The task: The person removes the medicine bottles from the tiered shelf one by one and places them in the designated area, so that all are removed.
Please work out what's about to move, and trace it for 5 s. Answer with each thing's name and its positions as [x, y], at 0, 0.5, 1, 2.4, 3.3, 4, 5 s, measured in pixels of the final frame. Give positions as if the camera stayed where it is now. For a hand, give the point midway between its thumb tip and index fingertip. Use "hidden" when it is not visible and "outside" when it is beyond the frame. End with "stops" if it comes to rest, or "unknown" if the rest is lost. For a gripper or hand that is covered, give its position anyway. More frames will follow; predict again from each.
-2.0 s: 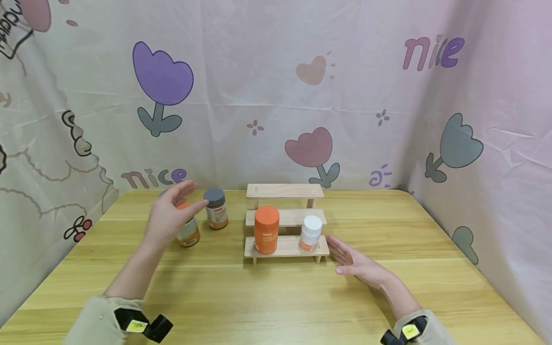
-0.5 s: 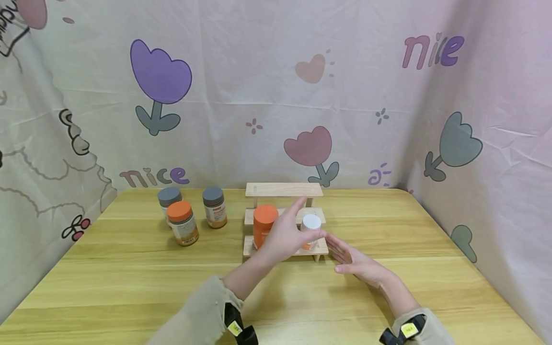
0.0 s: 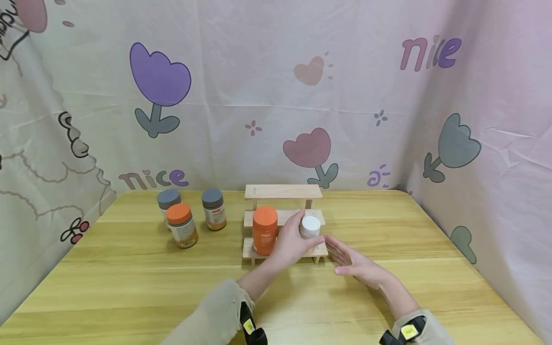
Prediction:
small white medicine bottle: [310, 233] [309, 233] [312, 231] [309, 208] [234, 188] [203, 209] [205, 239]
left hand: [309, 224] [308, 224] [312, 224] [310, 200] [228, 179] [195, 198] [198, 230]

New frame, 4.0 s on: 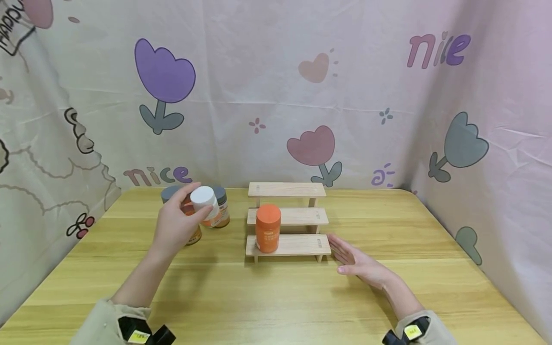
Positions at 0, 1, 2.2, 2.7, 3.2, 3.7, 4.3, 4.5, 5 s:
small white medicine bottle: [206, 206] [209, 236] [210, 244] stops
left hand: [199, 196] [201, 227] [202, 235] [204, 231] [210, 216] [243, 215] [258, 219] stops

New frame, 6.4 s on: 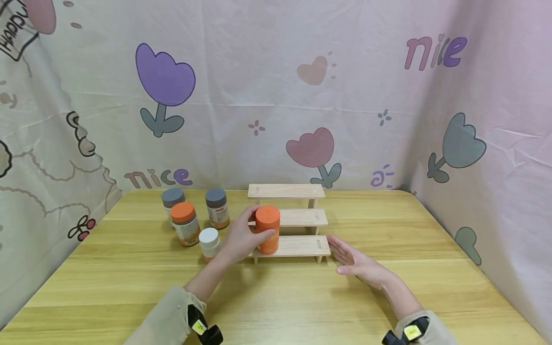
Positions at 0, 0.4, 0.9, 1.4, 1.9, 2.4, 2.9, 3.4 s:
large all-orange medicine bottle: [267, 230] [261, 221] [241, 215] [206, 208] [166, 210] [146, 222] [146, 237] hidden
left hand: [263, 220] [257, 212] [235, 205] [198, 197] [153, 198] [132, 211] [132, 227] unknown

